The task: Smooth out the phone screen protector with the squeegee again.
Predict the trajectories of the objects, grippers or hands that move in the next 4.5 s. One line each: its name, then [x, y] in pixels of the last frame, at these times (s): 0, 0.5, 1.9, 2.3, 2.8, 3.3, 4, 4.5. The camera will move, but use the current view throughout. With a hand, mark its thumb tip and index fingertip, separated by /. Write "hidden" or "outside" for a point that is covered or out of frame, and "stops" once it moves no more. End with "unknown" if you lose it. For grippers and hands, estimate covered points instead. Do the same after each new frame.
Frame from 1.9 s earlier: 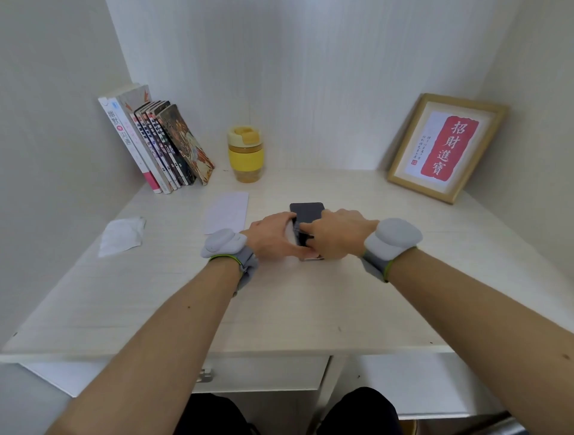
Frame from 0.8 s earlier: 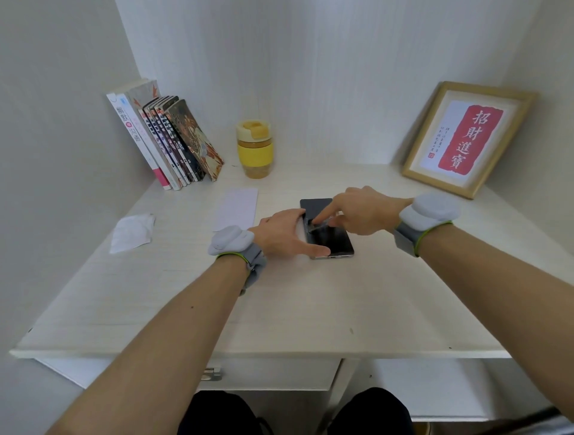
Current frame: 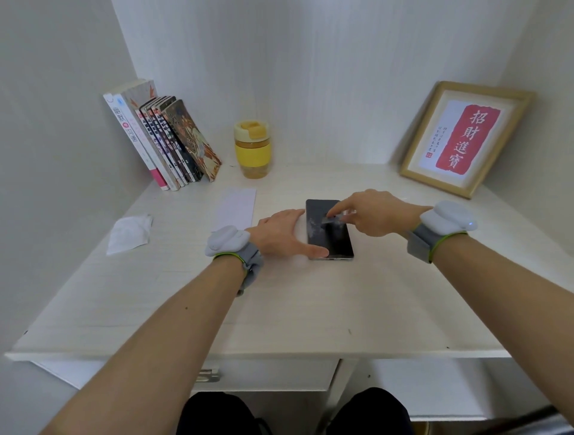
clear plastic squeegee with black label: [339, 218] [326, 230] [323, 236] [318, 237] [318, 239] [318, 230] [338, 226] [337, 221]
right hand: [343, 214]/[325, 216] [336, 223]/[319, 225] [327, 232]/[321, 242] [329, 237]/[326, 247] [326, 240]/[324, 251] [324, 237]/[327, 243] [342, 234]/[341, 233] [342, 229]/[339, 228]

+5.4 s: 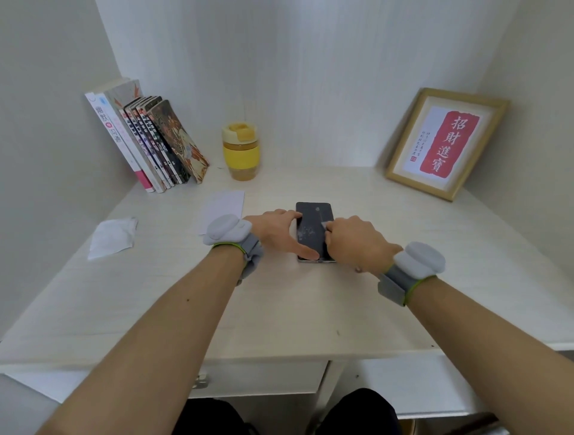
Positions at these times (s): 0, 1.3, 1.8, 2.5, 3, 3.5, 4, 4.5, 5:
clear plastic squeegee with black label: [326, 226] [329, 213] [324, 208] [328, 208] [331, 234] [329, 228] [328, 235] [326, 230] [324, 225]
left hand: [318, 254]/[300, 211] [318, 253]/[301, 210] [323, 245]/[299, 213] stops
right hand: [332, 232]/[331, 232] [334, 220]/[329, 219] [329, 217]/[329, 215] [333, 211]/[331, 222] [337, 235]/[337, 243] [337, 236]/[333, 242] [336, 243]/[333, 249] [332, 238]/[327, 244] [330, 234]/[327, 238]

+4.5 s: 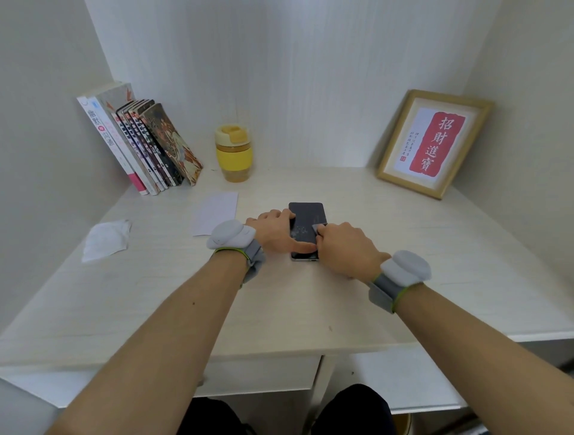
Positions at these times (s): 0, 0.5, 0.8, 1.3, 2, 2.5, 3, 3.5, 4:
clear plastic squeegee with black label: [317, 229] [315, 224] [316, 232] [316, 235] [315, 239] [304, 235] [299, 231] [301, 235] [303, 237]
right hand: [324, 237]/[319, 243] [321, 233]/[319, 237] [325, 239]/[321, 249] [323, 242]/[315, 247] [321, 238]/[310, 237] [314, 241]/[305, 237] [301, 240]/[299, 235] [307, 240]/[304, 240] [309, 235]/[294, 234]

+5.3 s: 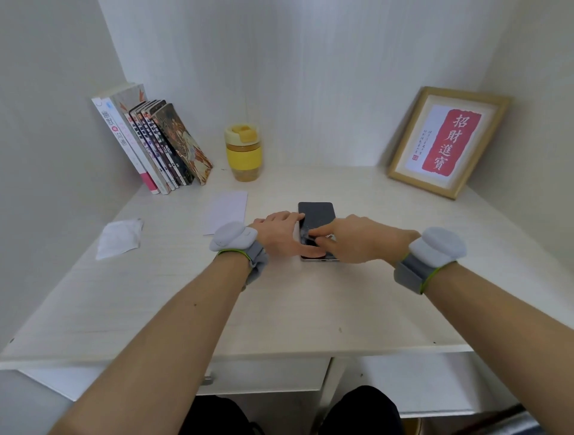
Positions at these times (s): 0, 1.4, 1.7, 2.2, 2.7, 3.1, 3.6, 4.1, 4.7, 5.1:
clear plastic squeegee with black label: [314, 237] [308, 236] [308, 238] [304, 229] [311, 242] [309, 231] [327, 241] [312, 228] [365, 249] [355, 246]
left hand: [322, 251]/[302, 210] [313, 260]/[308, 215] [313, 260]/[308, 215] [309, 260]/[308, 214] [315, 260]/[307, 215] [314, 262]/[308, 215] [320, 262]/[302, 213] stops
right hand: [319, 236]/[310, 241] [310, 244]/[314, 247] [308, 245]/[314, 249] [297, 247]/[308, 241] [318, 251]/[317, 255] [312, 244]/[314, 241] [338, 244]/[329, 245] [319, 237]/[312, 234] [358, 252]/[350, 232] [352, 250]/[334, 237]

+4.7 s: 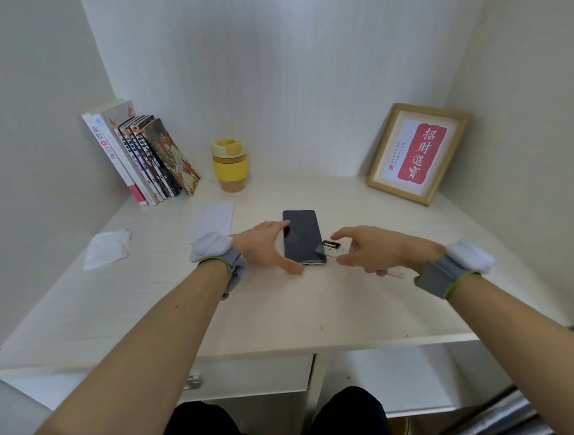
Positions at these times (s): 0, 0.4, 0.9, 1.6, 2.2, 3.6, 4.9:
clear plastic squeegee with black label: [344, 253] [335, 250] [336, 251] [344, 235] [334, 224] [348, 255] [348, 255]
left hand: [304, 268]/[287, 219] [303, 264]/[288, 221] [304, 265]/[288, 222] [287, 238]/[279, 230] [285, 227]/[280, 225] [285, 208]/[286, 205] [276, 211]/[279, 201]
right hand: [337, 255]/[330, 237] [332, 253]/[316, 242] [331, 256]/[313, 243] [344, 239]/[349, 238] [336, 227]/[341, 226] [315, 207]/[314, 205] [331, 214]/[331, 208]

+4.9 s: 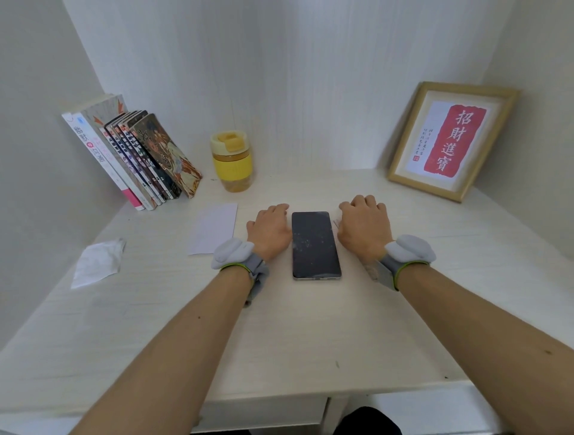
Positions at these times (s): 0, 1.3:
left hand: [284, 215]/[286, 202] [275, 236]/[281, 229]
right hand: [346, 217]/[346, 209] [330, 229]/[334, 220]

